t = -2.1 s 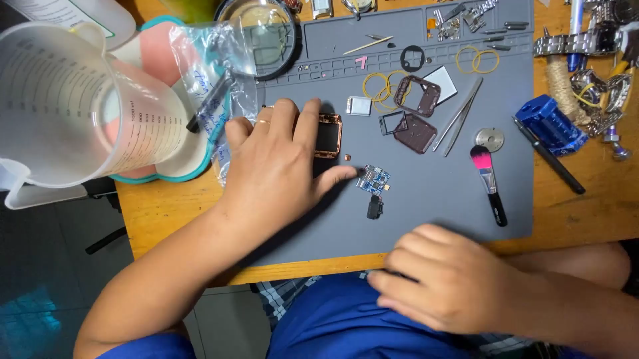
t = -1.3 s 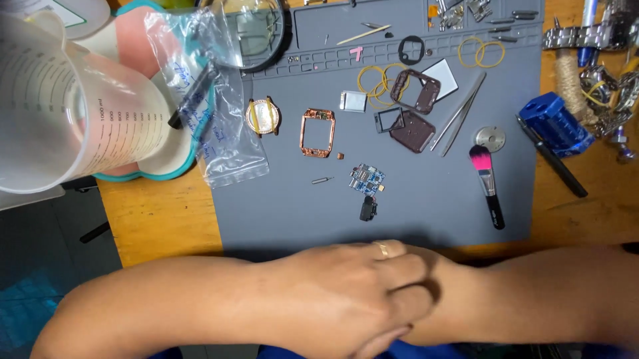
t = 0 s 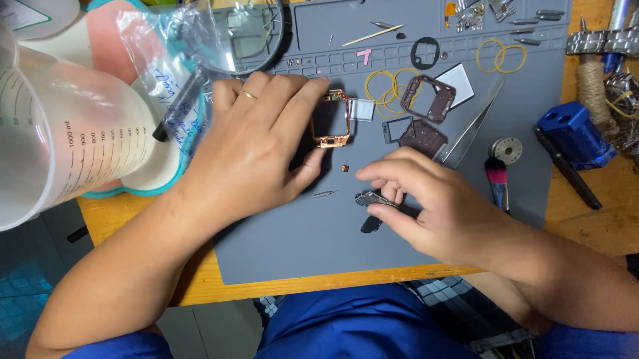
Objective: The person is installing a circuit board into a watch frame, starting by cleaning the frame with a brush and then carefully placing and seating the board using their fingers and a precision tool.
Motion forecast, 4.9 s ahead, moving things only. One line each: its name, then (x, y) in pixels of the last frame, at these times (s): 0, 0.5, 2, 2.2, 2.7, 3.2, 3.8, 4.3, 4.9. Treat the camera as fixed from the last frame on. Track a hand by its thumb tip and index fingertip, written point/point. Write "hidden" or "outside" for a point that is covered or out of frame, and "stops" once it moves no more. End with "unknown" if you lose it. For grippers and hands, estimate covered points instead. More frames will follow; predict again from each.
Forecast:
copper rectangular watch frame: (330, 119) (399, 134) (406, 143) (405, 146) (406, 148) (400, 131) (403, 136) (404, 140) (339, 63)
blue circuit board with black speaker: (376, 200) (436, 163) (432, 178) (431, 165) (428, 155) (458, 137) (438, 146) (429, 145) (412, 169)
left hand: (322, 146)/(324, 80) (395, 179)/(389, 93) (393, 174)/(399, 114) (389, 180)/(398, 114) (392, 183)/(406, 117) (392, 169)/(393, 94) (393, 171)/(400, 101) (391, 176)/(401, 105) (357, 111)/(308, 26)
right hand: (374, 208)/(362, 175) (442, 171)/(457, 146) (440, 186)/(472, 178) (437, 176)/(475, 154) (435, 154)/(465, 134) (474, 134)/(480, 124) (458, 144)/(468, 127) (446, 147)/(468, 133) (428, 159)/(436, 149)

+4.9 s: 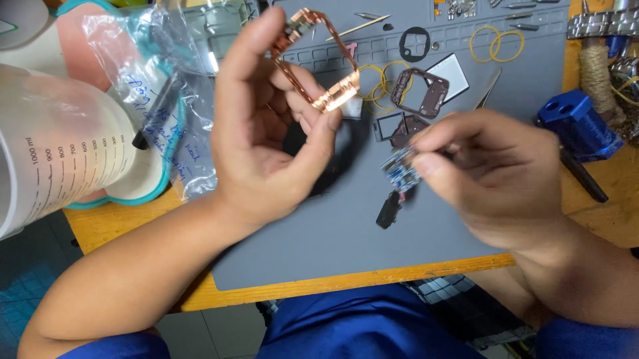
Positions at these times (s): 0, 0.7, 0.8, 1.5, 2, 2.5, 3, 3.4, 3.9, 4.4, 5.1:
copper rectangular watch frame: (316, 60) (294, 58) (296, 58) (357, 108) (372, 123) (376, 130) (379, 136) (378, 138) (374, 132) (375, 134) (372, 128)
blue circuit board with black speaker: (402, 170) (340, 208) (343, 206) (369, 193) stops
tiny copper watch button: hidden (319, 174) (325, 172) (373, 155) (417, 140) hidden hidden hidden hidden hidden hidden
left hand: (338, 112)/(277, 21) (316, 107)/(246, 22) (314, 106)/(251, 20) (357, 146)/(333, 70) (367, 154)/(358, 92) (368, 163)/(366, 100) (373, 167)/(370, 106) (370, 167)/(369, 106) (370, 172)/(361, 90) (372, 180)/(365, 87) (371, 170)/(353, 90)
right hand: (419, 158)/(427, 147) (351, 187)/(341, 187) (329, 183)/(324, 177) (402, 147)/(396, 142) (427, 145)/(419, 126) (416, 147)/(413, 145) (401, 156)/(391, 156) (398, 152)/(384, 154) (388, 156)/(380, 163) (392, 175)/(386, 165) (391, 158)/(382, 155)

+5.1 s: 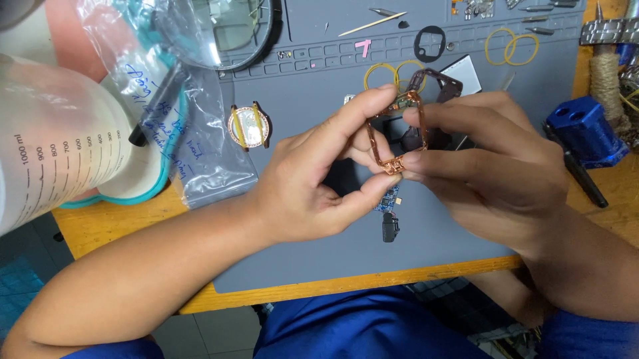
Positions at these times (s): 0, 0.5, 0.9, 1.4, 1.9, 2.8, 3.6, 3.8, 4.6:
copper rectangular watch frame: (396, 133) (398, 143) (404, 147) (401, 148) (403, 143) (412, 160) (411, 174) (407, 176) (407, 216)
left hand: (392, 176)/(381, 93) (394, 178)/(389, 112) (390, 180)/(393, 123) (401, 189)/(388, 108) (399, 194)/(415, 175) (384, 159)/(409, 161) (384, 172)/(397, 177) (392, 182)/(397, 177) (396, 212)/(410, 199)
right hand: (415, 164)/(407, 161) (410, 169)/(408, 167) (407, 168)/(428, 156) (420, 176)/(413, 168) (427, 171)/(424, 160) (433, 159)/(446, 145) (432, 186)/(429, 170) (426, 190)/(426, 173) (398, 217)/(415, 202)

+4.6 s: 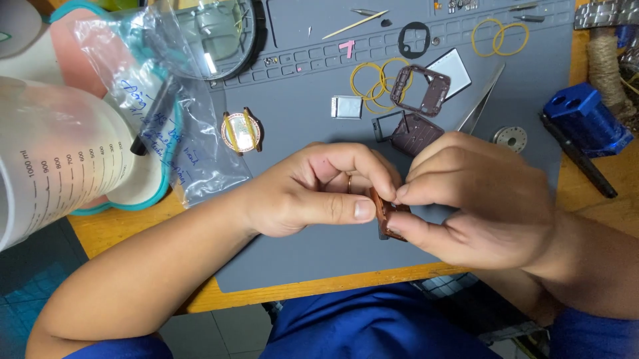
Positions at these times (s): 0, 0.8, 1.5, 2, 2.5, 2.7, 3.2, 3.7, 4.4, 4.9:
copper rectangular watch frame: (386, 214) (397, 183) (395, 202) (391, 223) (391, 208) (381, 184) (353, 177) (367, 176) (373, 175) (380, 178)
tiny copper watch button: hidden hidden hidden hidden hidden (416, 187) (416, 177) (413, 164) (407, 160) (403, 157)
left hand: (370, 211)/(384, 199) (363, 171)/(381, 165) (368, 184)/(382, 185) (375, 202)/(385, 210) (368, 184)/(385, 185) (355, 159)/(369, 160) (346, 148)/(388, 144) (358, 161)/(402, 131) (358, 152)/(405, 138) (364, 167)/(400, 133)
right hand: (382, 216)/(397, 200) (418, 157)/(414, 161) (424, 175)/(400, 202) (395, 207)/(404, 223) (408, 189)/(399, 190) (420, 176)/(423, 190) (423, 183)/(431, 168) (415, 155)/(424, 153) (420, 141)/(416, 162) (414, 150)/(413, 161)

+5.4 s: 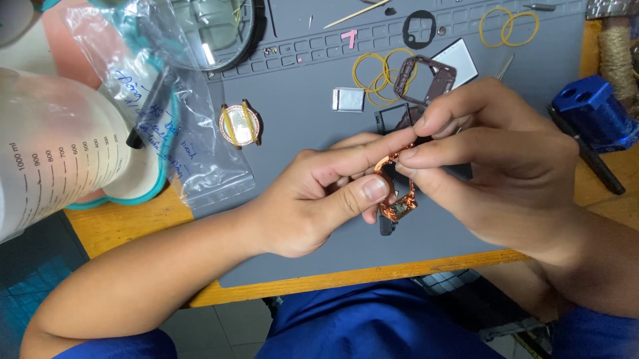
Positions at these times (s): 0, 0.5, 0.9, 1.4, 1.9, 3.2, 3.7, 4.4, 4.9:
copper rectangular watch frame: (396, 184) (397, 191) (395, 193) (394, 184) (393, 194) (382, 207) (379, 204) (383, 202) (377, 201)
left hand: (380, 185)/(413, 130) (383, 191)/(412, 134) (385, 198)/(412, 142) (399, 219)/(407, 150) (403, 225)/(404, 152) (402, 248)/(379, 177) (402, 241)/(371, 191) (394, 233)/(394, 194) (373, 201)/(388, 178)
right hand: (407, 145)/(410, 160) (399, 161)/(412, 167) (406, 174)/(417, 167) (412, 161)/(424, 157) (418, 181)/(420, 179) (398, 190)/(403, 177) (397, 181)/(404, 177) (402, 183)/(408, 179) (399, 165)/(409, 168)

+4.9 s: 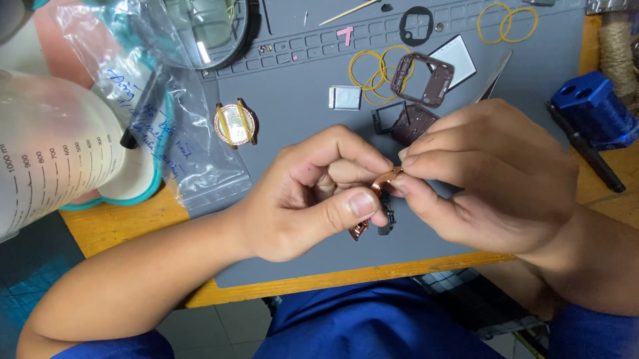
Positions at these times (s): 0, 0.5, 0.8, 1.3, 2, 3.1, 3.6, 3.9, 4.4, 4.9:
copper rectangular watch frame: (372, 202) (380, 187) (384, 188) (386, 181) (389, 183) (390, 179) (394, 184) (393, 190) stops
tiny copper watch button: hidden hidden (409, 155) (422, 154) (440, 153) hidden hidden hidden (401, 158) hidden
left hand: (368, 203)/(384, 179) (365, 178)/(393, 163) (364, 173)/(396, 165) (368, 170)/(393, 159) (367, 170)/(401, 150) (367, 172)/(393, 144) (378, 186)/(389, 156) (379, 189)/(391, 156) (381, 192)/(394, 155) (382, 194)/(399, 162)
right hand: (395, 165)/(405, 169) (394, 147)/(411, 165) (395, 150)/(417, 165) (402, 147)/(402, 149) (443, 144)/(458, 150) (434, 136)/(414, 143) (421, 141)/(418, 152) (411, 142)/(409, 157) (404, 144)/(415, 158) (401, 157)/(410, 153)

